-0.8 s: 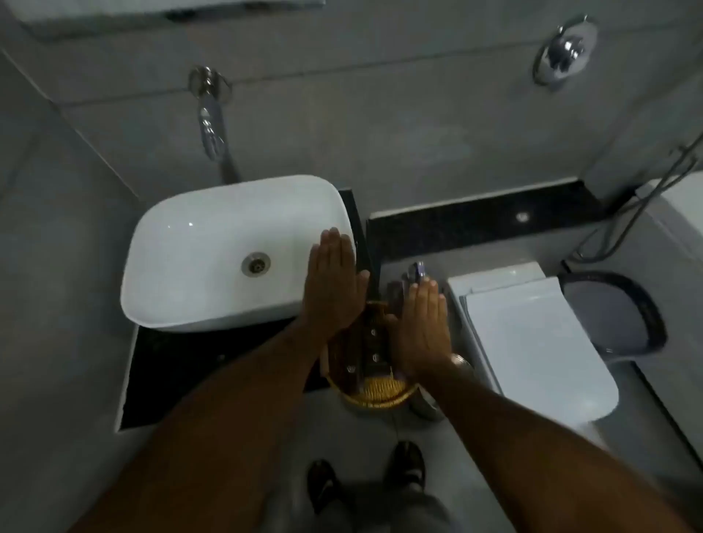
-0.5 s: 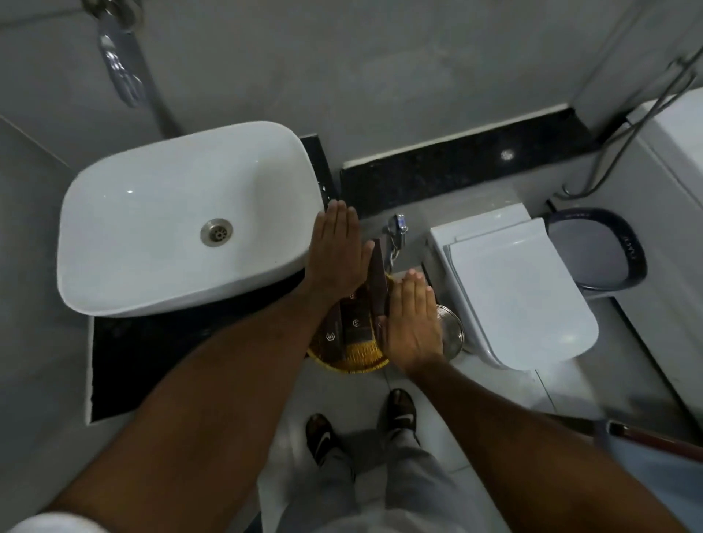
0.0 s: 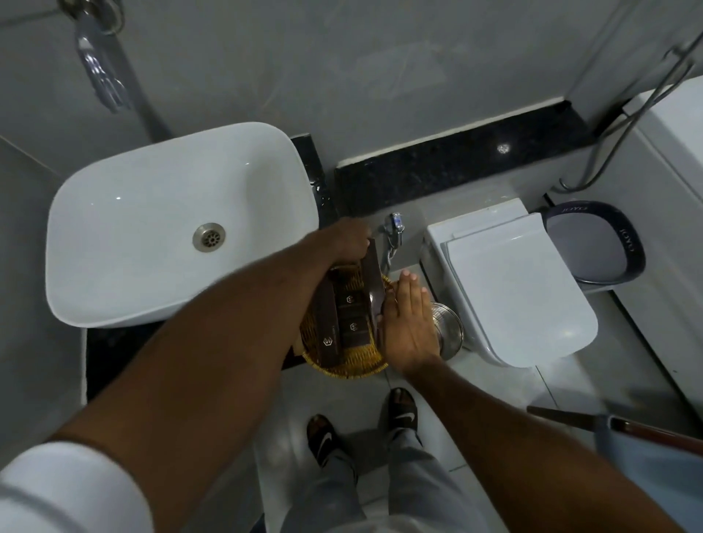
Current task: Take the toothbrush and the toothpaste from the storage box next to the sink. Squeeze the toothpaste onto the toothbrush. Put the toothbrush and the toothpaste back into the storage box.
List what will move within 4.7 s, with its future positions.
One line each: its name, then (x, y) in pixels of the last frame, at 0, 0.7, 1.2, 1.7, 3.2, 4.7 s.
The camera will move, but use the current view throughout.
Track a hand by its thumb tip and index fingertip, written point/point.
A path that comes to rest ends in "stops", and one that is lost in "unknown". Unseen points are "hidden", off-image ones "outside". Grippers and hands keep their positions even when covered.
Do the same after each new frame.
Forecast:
long brown dental kit carton: (372, 281) (282, 2) outside outside outside hidden
white toothbrush: hidden hidden hidden hidden (88, 13) (422, 321)
small toothpaste tube: hidden hidden hidden hidden (128, 148) (422, 333)
left hand: (368, 245)/(363, 247) outside outside outside (97, 82)/(142, 66) (422, 338)/(431, 337)
right hand: (382, 315)/(393, 282) (302, 107)/(315, 85) (230, 32)/outside outside outside (455, 363)/(451, 363)

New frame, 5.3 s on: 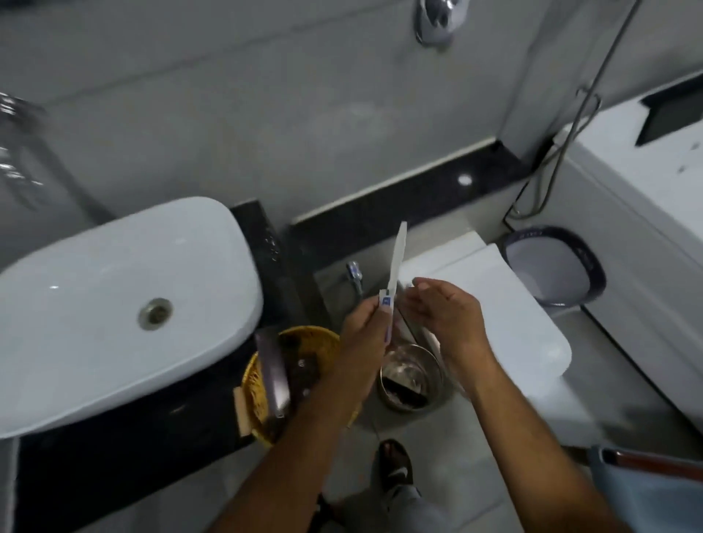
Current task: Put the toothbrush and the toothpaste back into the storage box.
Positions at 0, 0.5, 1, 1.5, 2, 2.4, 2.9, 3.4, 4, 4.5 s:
white toothbrush: (394, 280) (295, 377) (319, 374) (323, 370) (323, 368) (313, 377) (315, 374) (323, 372) stops
small toothpaste tube: (386, 302) (322, 332) (255, 364) (257, 397) (258, 398) (296, 398) (340, 399) (345, 381) stops
left hand: (389, 306)/(404, 307) (239, 357)/(260, 339) (245, 377)/(255, 366) (245, 396)/(250, 389) (246, 397)/(252, 390) (280, 403)/(289, 390) (330, 418)/(336, 404) (302, 396)/(273, 363) (291, 399)/(268, 365) (293, 398)/(272, 362)
right hand: (421, 288)/(410, 288) (267, 372)/(262, 383) (322, 388)/(318, 379) (326, 380)/(324, 378) (330, 377)/(326, 375) (323, 384)/(316, 394) (334, 383)/(321, 376) (333, 358)/(333, 347) (326, 362)/(330, 352) (327, 359)/(332, 355)

